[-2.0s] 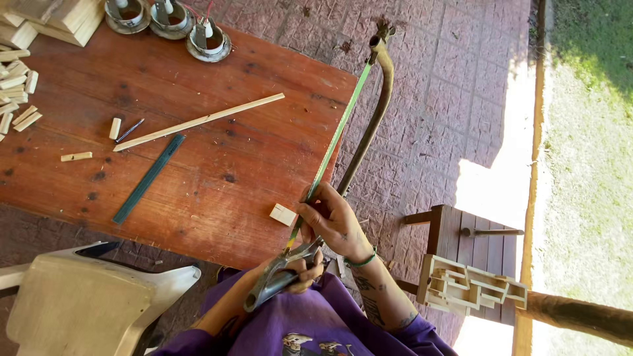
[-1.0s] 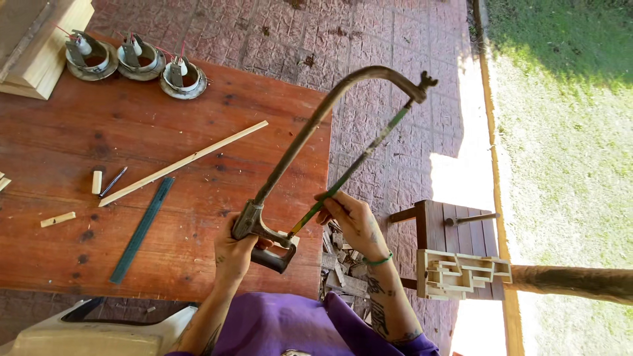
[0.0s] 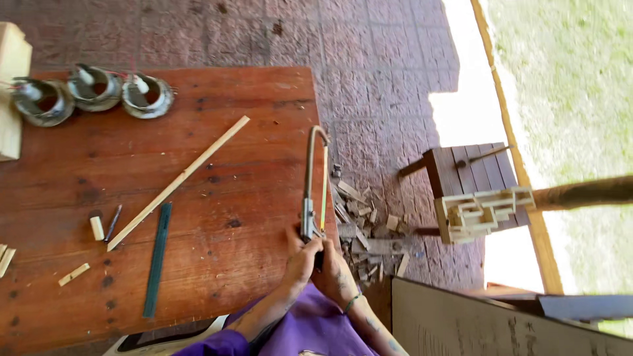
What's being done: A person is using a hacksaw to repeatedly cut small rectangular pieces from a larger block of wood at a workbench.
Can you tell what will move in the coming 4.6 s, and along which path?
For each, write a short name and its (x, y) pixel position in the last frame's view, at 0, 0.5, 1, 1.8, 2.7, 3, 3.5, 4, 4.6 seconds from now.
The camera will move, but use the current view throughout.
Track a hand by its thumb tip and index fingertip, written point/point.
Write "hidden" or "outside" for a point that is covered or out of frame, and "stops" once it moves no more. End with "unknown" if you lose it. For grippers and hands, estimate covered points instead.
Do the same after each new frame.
metal hacksaw: (313, 193) (395, 190) (384, 162) (368, 178) (373, 179) (363, 178) (347, 168) (340, 159) (338, 150)
small flat rectangular wood block: (301, 236) (302, 232) (303, 229) (320, 199) (325, 190) (329, 186) stops
left hand: (319, 241)/(308, 226) (322, 240)/(307, 233) (309, 239)/(307, 233) (310, 208)/(316, 197) (328, 197)/(324, 198) (332, 192)/(327, 189) (330, 195)/(323, 194) (331, 190)/(327, 186) (330, 190)/(323, 191)
right hand: (309, 261)/(314, 245) (389, 230)/(391, 238) (397, 178)/(403, 193) (383, 209)/(384, 219) (381, 224)/(383, 242) (374, 227)/(376, 243) (350, 210)/(353, 227) (344, 200)/(348, 213) (340, 195)/(342, 208)

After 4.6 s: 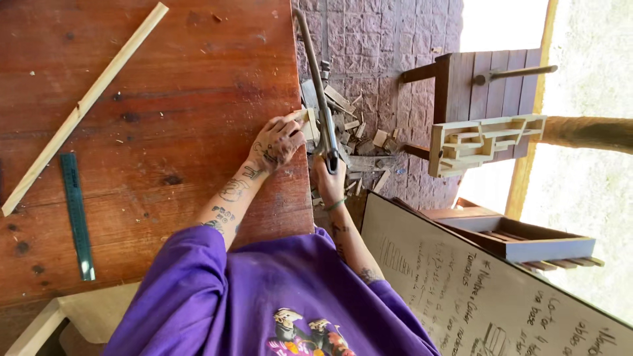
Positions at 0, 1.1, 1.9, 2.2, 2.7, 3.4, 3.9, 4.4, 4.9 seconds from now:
metal hacksaw: (319, 94) (321, 90) (314, 83) (313, 79) (317, 80) (314, 84) (314, 86) (312, 82) (316, 79)
left hand: (308, 140)/(298, 141) (304, 145)/(301, 143) (301, 135)/(302, 134) (301, 135)/(300, 131) (302, 134)/(296, 135) (288, 103)/(288, 100) (288, 101)/(291, 108) stops
right hand: (317, 164)/(317, 183) (315, 140)/(317, 159) (310, 121)/(314, 133) (311, 123)/(316, 137) (315, 136)/(320, 148) (309, 128)/(315, 142) (310, 135)/(313, 147) (311, 140)/(312, 154) (313, 131)/(319, 145)

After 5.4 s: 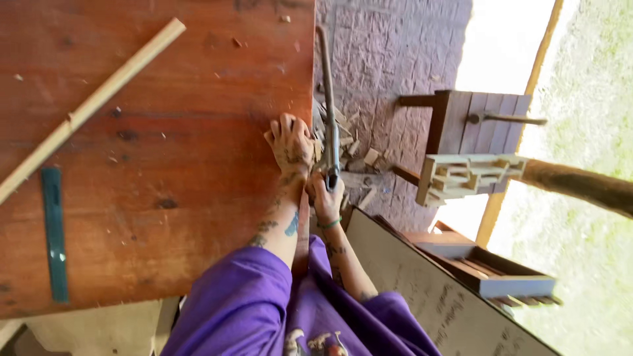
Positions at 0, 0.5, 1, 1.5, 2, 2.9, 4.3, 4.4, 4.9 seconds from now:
metal hacksaw: (329, 109) (334, 104) (341, 117) (349, 135) (362, 167) (348, 162) (339, 128) (342, 145) (347, 155)
left hand: (301, 132)/(304, 141) (299, 129)/(304, 134) (314, 157)/(307, 147) (313, 164)/(307, 165) (311, 177)/(307, 168) (319, 174)/(312, 167) stops
right hand: (315, 176)/(318, 192) (323, 162)/(327, 177) (324, 182)/(328, 195) (337, 200)/(339, 213) (353, 230)/(355, 241) (341, 234)/(344, 247) (330, 192)/(331, 211) (335, 206)/(337, 228) (340, 211)/(343, 228)

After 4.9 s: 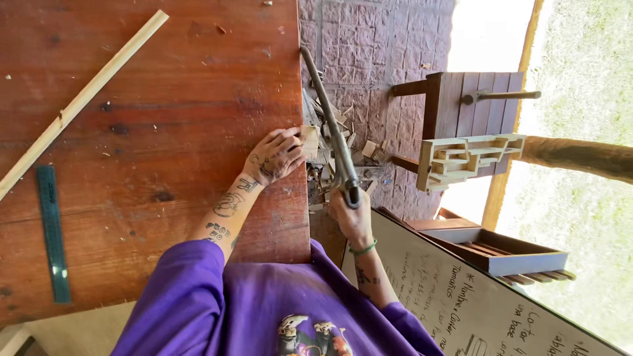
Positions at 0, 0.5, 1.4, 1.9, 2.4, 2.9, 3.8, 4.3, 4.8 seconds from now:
metal hacksaw: (333, 131) (335, 131) (364, 156) (369, 166) (366, 168) (368, 169) (345, 167) stops
small flat rectangular wood block: (308, 141) (304, 144) (299, 137) (299, 135) (294, 146) (296, 137) (304, 134) stops
left hand: (308, 157)/(301, 154) (309, 158)/(299, 145) (297, 157)/(293, 149) (308, 148)/(292, 132) (283, 142)/(271, 142) (286, 148)/(293, 135) (309, 153)/(302, 145) (308, 152)/(307, 139) (307, 150)/(303, 140)
right hand: (332, 188)/(336, 205) (334, 200)/(340, 211) (364, 223)/(369, 232) (366, 225)/(368, 235) (364, 227)/(366, 239) (362, 229)/(365, 238) (338, 244)/(340, 261) (338, 247)/(339, 265) (339, 251)/(343, 267)

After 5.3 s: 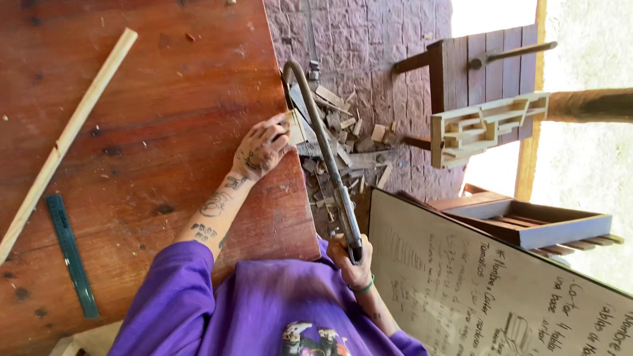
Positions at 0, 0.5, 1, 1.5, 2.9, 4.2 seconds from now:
metal hacksaw: (327, 160) (325, 154) (318, 145) (306, 117) (323, 150) (323, 154)
right hand: (334, 248)/(347, 260) (331, 237)/(340, 249) (319, 215)/(327, 234) (310, 196)/(315, 212) (325, 224)/(330, 240) (320, 225)/(327, 236)

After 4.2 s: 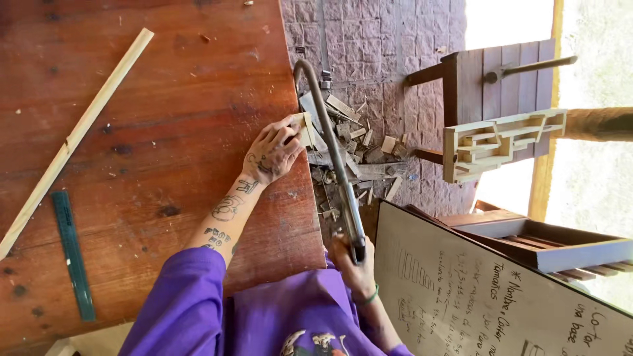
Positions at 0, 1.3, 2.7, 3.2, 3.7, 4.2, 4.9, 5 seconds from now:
metal hacksaw: (334, 160) (320, 102) (317, 109) (321, 130) (333, 160) (323, 121) (338, 119) (336, 111)
small flat rectangular wood block: (304, 130) (307, 134) (304, 135) (302, 126) (304, 134) (302, 125) (316, 151) (313, 146)
left hand: (305, 142)/(298, 137) (305, 150)/(299, 148) (306, 149)/(296, 150) (304, 144)/(294, 144) (306, 145)/(296, 144) (307, 147)/(294, 146) (314, 157)/(306, 152) (312, 159)/(305, 153)
right hand: (328, 234)/(335, 247) (311, 176)/(312, 189) (315, 183)/(316, 198) (319, 213)/(322, 225) (328, 229)/(337, 242) (320, 202)/(321, 217) (317, 177)/(321, 187) (327, 171)/(333, 180)

